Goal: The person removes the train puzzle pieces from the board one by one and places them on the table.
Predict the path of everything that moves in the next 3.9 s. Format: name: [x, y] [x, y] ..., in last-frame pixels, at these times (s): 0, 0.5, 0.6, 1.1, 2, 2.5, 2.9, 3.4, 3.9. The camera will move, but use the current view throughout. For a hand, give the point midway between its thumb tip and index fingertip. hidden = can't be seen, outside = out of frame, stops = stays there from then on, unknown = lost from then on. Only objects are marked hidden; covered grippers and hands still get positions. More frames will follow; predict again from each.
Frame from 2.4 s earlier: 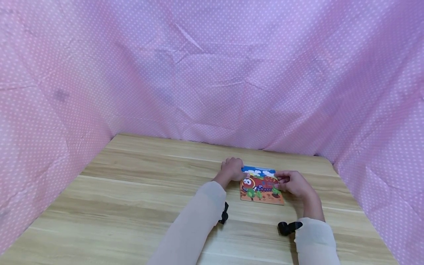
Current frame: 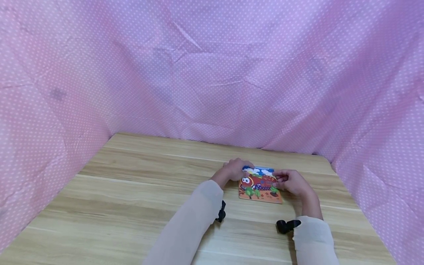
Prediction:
puzzle corner piece with sky, green hill and chimney: [247, 171] [247, 171] [247, 171] [247, 169] [249, 169] [248, 167] [233, 160] [207, 157] [185, 156]
left hand: [252, 171] [249, 171] [249, 172] [247, 171] [248, 170] [244, 165] [229, 159] [202, 154] [179, 154]
right hand: [274, 182] [273, 181] [273, 180] [261, 174] [256, 174] stops

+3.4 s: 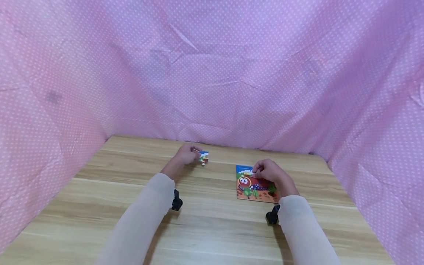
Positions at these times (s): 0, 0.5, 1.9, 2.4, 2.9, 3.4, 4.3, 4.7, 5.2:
puzzle corner piece with sky, green hill and chimney: [203, 157] [182, 155] [175, 161] stops
left hand: [199, 154] [176, 153] [171, 156] [192, 157] [214, 161] [236, 169] [249, 177] stops
right hand: [253, 175] [253, 175] [253, 175] [253, 175] [260, 175] stops

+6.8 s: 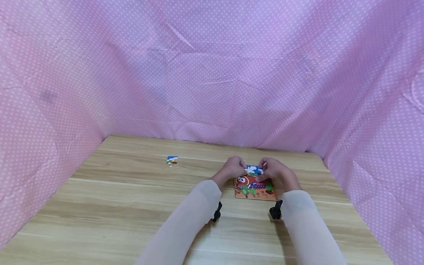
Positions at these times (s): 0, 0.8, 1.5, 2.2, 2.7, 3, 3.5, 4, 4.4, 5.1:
puzzle piece with blue sky and white cloud: [253, 170] [245, 163] [217, 157] [195, 157] [194, 159] stops
left hand: [246, 172] [238, 164] [209, 157] [187, 157] [185, 160] [185, 161] [184, 162] [189, 160] [206, 162] [238, 170]

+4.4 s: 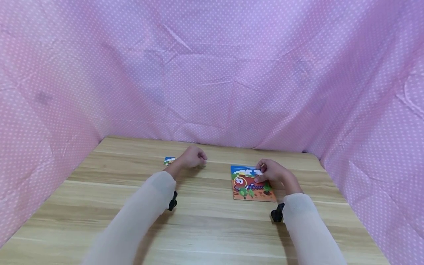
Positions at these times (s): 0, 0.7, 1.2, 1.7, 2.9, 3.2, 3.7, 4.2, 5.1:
puzzle corner piece with cloud and red train section: hidden [262, 173] [262, 173] [263, 173] [262, 173] [262, 173] [258, 171] [239, 163] [215, 158]
left hand: [204, 163] [236, 171] [254, 176] [258, 179] [258, 179] [257, 179] [252, 176] [236, 167] [211, 161]
right hand: [255, 176] [261, 175] stops

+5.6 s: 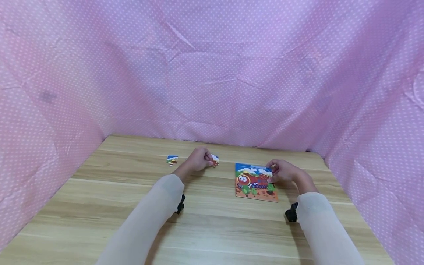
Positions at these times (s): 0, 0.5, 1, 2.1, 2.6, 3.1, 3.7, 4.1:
left hand: [210, 163] [209, 165] [210, 166] [241, 183] stops
right hand: [266, 175] [267, 175] [266, 175] [266, 175] [258, 180] [255, 182] stops

